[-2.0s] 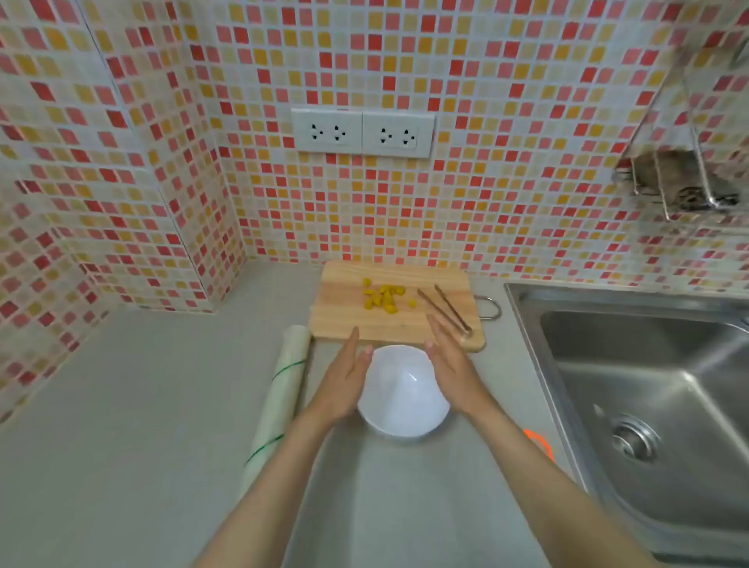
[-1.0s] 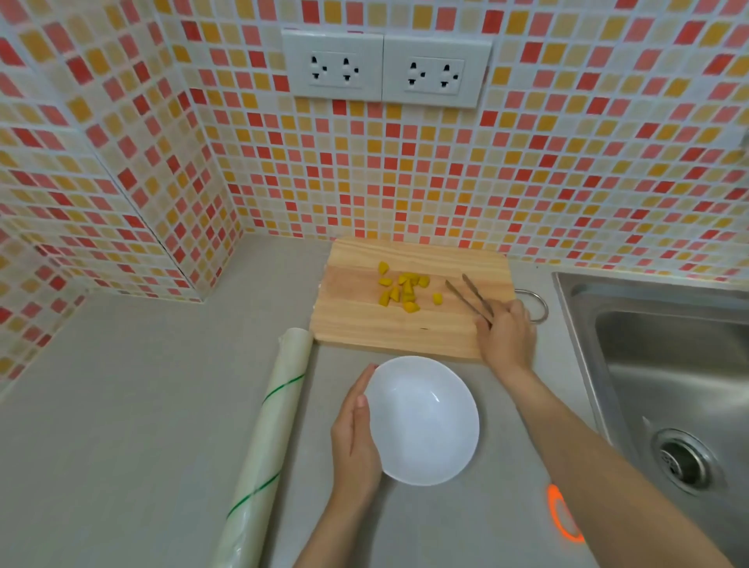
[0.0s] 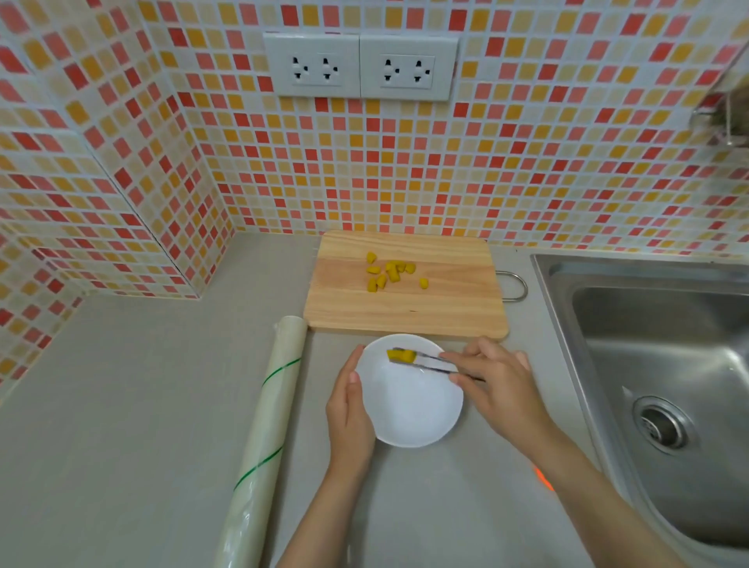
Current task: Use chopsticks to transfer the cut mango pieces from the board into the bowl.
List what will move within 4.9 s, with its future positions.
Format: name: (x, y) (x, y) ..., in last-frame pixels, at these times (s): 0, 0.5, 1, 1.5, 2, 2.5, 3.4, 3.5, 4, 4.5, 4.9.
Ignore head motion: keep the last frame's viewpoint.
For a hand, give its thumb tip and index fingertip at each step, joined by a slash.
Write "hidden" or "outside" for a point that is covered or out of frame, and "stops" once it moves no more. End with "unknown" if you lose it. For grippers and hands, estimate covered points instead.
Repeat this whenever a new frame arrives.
metal tongs: (435, 363) (425, 285) (417, 281) (443, 368) (439, 281) (430, 272) (418, 285) (416, 286) (435, 353) (449, 297) (440, 302)
mango piece: (396, 355) (395, 398) stops
mango piece: (407, 356) (433, 393) stops
mango piece: hidden hidden (392, 267) (401, 371) (403, 388) stops
mango piece: hidden hidden hidden hidden hidden (404, 263) (421, 406) stops
mango piece: hidden hidden hidden (399, 281) (399, 281) (399, 281) (399, 281) (398, 279) (409, 348) (424, 371) (424, 371)
right hand: (452, 375)/(439, 353) (432, 295)/(433, 281) (422, 287)/(418, 278) (452, 382)/(445, 356) (440, 294)/(443, 280) (436, 276)/(431, 268) (427, 293)/(426, 280) (426, 293)/(424, 281) (452, 364)/(441, 343) (456, 310)/(460, 296) (451, 310)/(444, 300)

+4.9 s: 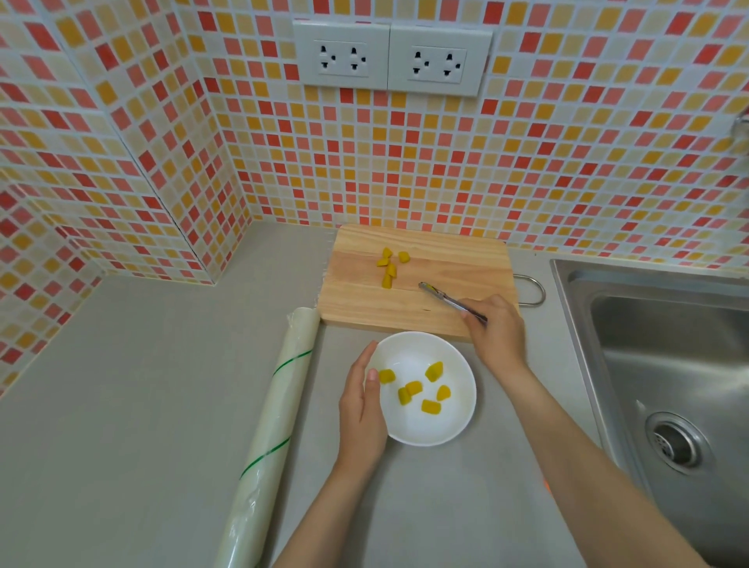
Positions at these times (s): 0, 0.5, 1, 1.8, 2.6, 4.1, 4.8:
metal tongs: (454, 303) (439, 345) (412, 283) (449, 358) (412, 263) (419, 277) (436, 382)
mango piece: (431, 288) (399, 375) (399, 375) (399, 375) (399, 375) (399, 375) hidden
mango piece: hidden (386, 285) (383, 273) (408, 361) (413, 369) hidden hidden
mango piece: hidden hidden hidden hidden hidden (399, 267) (401, 377)
left hand: (372, 368)/(378, 343) (369, 369)/(377, 343) (369, 368)/(377, 344) (368, 368)/(375, 342) (370, 367)/(378, 342) (369, 368)/(377, 343) (357, 367)/(376, 343)
right hand: (465, 312)/(458, 301) (452, 358)/(445, 328) (416, 296)/(416, 280) (462, 369)/(447, 341) (416, 269)/(416, 258) (424, 285)/(424, 278) (447, 390)/(437, 370)

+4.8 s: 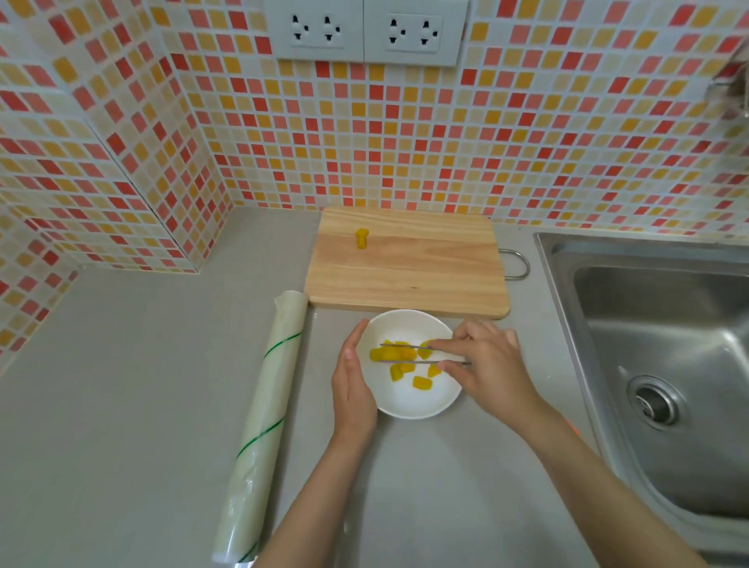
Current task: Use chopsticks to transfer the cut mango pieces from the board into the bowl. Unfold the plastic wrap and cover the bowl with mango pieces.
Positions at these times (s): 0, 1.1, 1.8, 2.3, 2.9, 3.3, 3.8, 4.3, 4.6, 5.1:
metal tongs: (427, 355) (374, 234) (359, 225) (369, 222) (443, 357) (475, 288) (469, 271) (499, 310) stops
plastic wrap roll: (263, 424) (263, 424) (263, 424) (263, 424) (263, 424) (263, 424) (263, 424) (263, 424) (273, 417) (329, 339)
mango piece: (362, 238) (362, 238) (345, 218) (351, 214) (408, 356) hidden hidden hidden hidden hidden
left hand: (347, 344)/(366, 320) (355, 339)/(370, 318) (355, 342)/(370, 320) (355, 341)/(369, 319) (351, 340)/(370, 319) (354, 342)/(371, 319) (358, 336)/(347, 305) (244, 397)/(247, 369) (250, 398)/(266, 365) (311, 322)/(311, 285)
right hand: (437, 362)/(427, 344) (392, 246)/(386, 241) (375, 239)/(375, 233) (385, 230)/(382, 225) (458, 365)/(445, 342) (479, 304)/(479, 285) (474, 284)/(483, 270) (324, 371)/(316, 338) (263, 411)/(261, 402) (344, 315)/(339, 317)

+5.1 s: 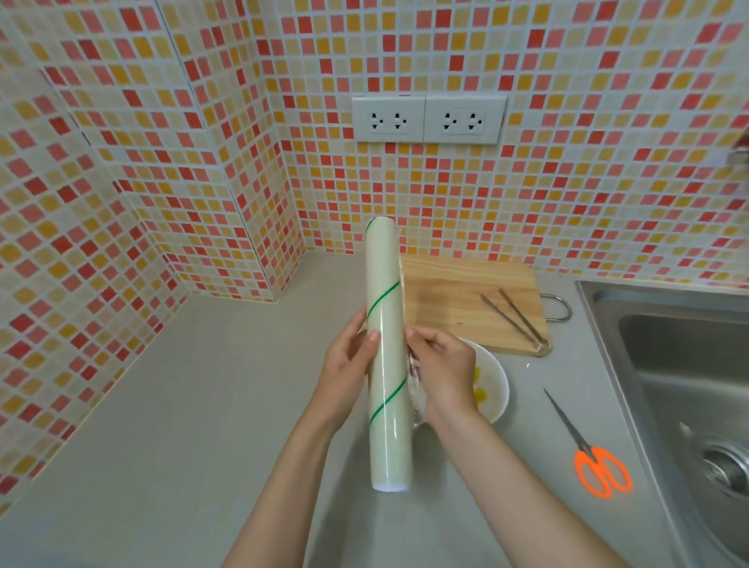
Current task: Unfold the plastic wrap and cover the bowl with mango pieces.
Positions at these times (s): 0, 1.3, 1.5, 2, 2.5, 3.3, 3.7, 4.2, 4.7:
plastic wrap roll: (387, 354) (412, 356) (415, 361) (413, 351) (405, 349) (396, 343) (402, 348) (393, 373) (392, 379)
left hand: (377, 335)/(377, 306) (436, 329)/(443, 320) (436, 331)/(444, 320) (435, 319)/(448, 309) (422, 317)/(435, 309) (412, 313)/(406, 283) (416, 319)/(426, 313) (420, 330)/(414, 309) (420, 332)/(401, 288)
right hand: (403, 330)/(400, 329) (495, 300)/(495, 304) (502, 302)/(498, 305) (501, 265)/(472, 285) (484, 243)/(482, 246) (500, 273)/(490, 288) (519, 279)/(500, 291) (542, 301)/(529, 310) (576, 325)/(562, 335)

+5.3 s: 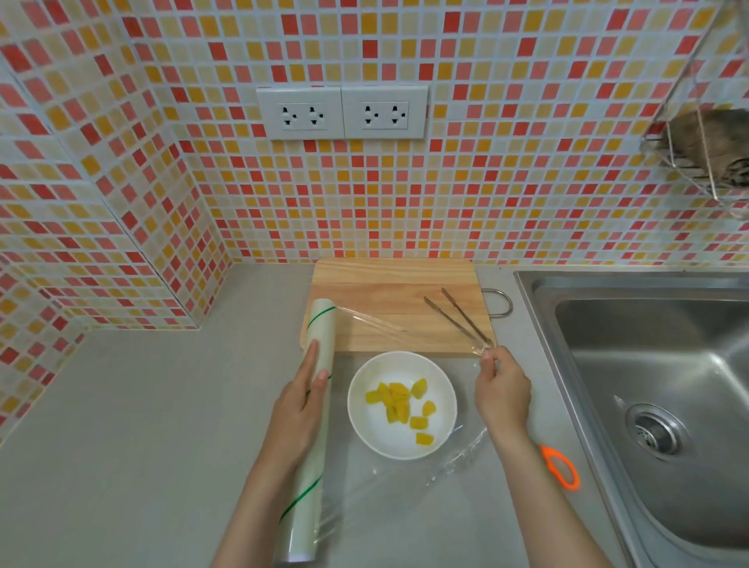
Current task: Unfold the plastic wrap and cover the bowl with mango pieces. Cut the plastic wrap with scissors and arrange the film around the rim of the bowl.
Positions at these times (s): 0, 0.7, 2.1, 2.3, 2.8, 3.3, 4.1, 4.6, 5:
orange-handled scissors: (555, 460) (555, 460) (555, 460) (555, 460) (555, 460) (555, 460) (532, 488) outside (343, 561)
white bowl: (401, 404) (401, 404) (399, 416) (399, 404) (401, 397) (397, 400) (385, 400) stops
left hand: (324, 370)/(319, 336) (340, 383)/(328, 347) (342, 385)/(331, 350) (343, 392)/(338, 349) (316, 390)/(313, 348) (315, 396)/(298, 356) (314, 393)/(298, 355) (312, 391)/(297, 355) (308, 396)/(292, 358)
right hand: (492, 356)/(482, 363) (437, 387)/(435, 396) (491, 385)/(467, 353) (474, 368)/(455, 351) (453, 376)/(431, 362) (450, 375)/(430, 362) (537, 491)/(541, 496) outside (325, 550)/(348, 548)

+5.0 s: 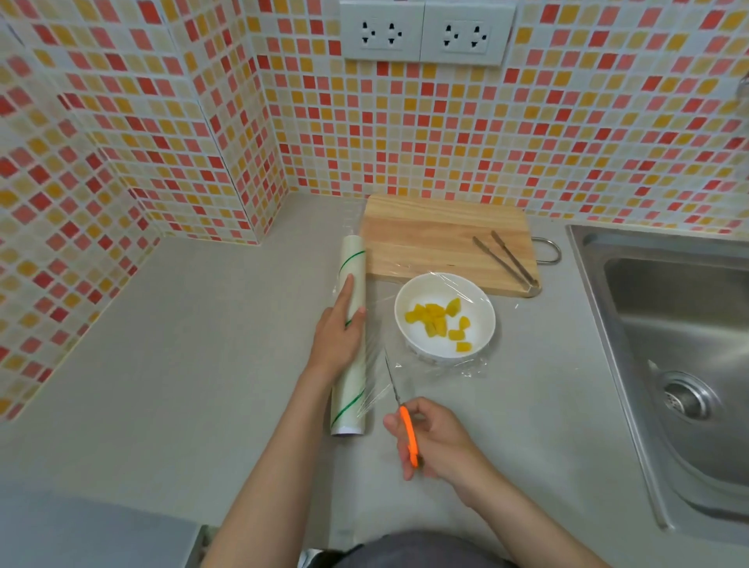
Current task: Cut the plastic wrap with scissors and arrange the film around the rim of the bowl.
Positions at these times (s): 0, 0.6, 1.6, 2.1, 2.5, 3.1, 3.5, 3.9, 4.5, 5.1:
plastic wrap roll: (350, 335) (349, 335) (348, 335) (346, 336) (340, 333) (334, 331) (326, 335) (306, 354) (286, 365) (323, 354)
orange-handled scissors: (403, 410) (394, 392) (382, 346) (378, 320) (373, 302) (375, 279) (375, 267) (375, 259) (377, 246) (537, 365)
left hand: (361, 306)/(348, 272) (358, 305)/(347, 273) (356, 305)/(346, 274) (350, 306)/(340, 274) (341, 303)/(330, 272) (337, 300)/(325, 265) (330, 304)/(322, 269) (310, 318)/(310, 285) (288, 334)/(285, 291) (336, 333)/(316, 290)
right hand: (376, 419)/(393, 424) (367, 398)/(386, 403) (356, 341)/(372, 359) (355, 309)/(373, 338) (352, 288)/(366, 319) (360, 250)/(365, 287) (371, 237)/(370, 274) (368, 231)/(369, 265) (363, 231)/(365, 253) (540, 380)/(545, 365)

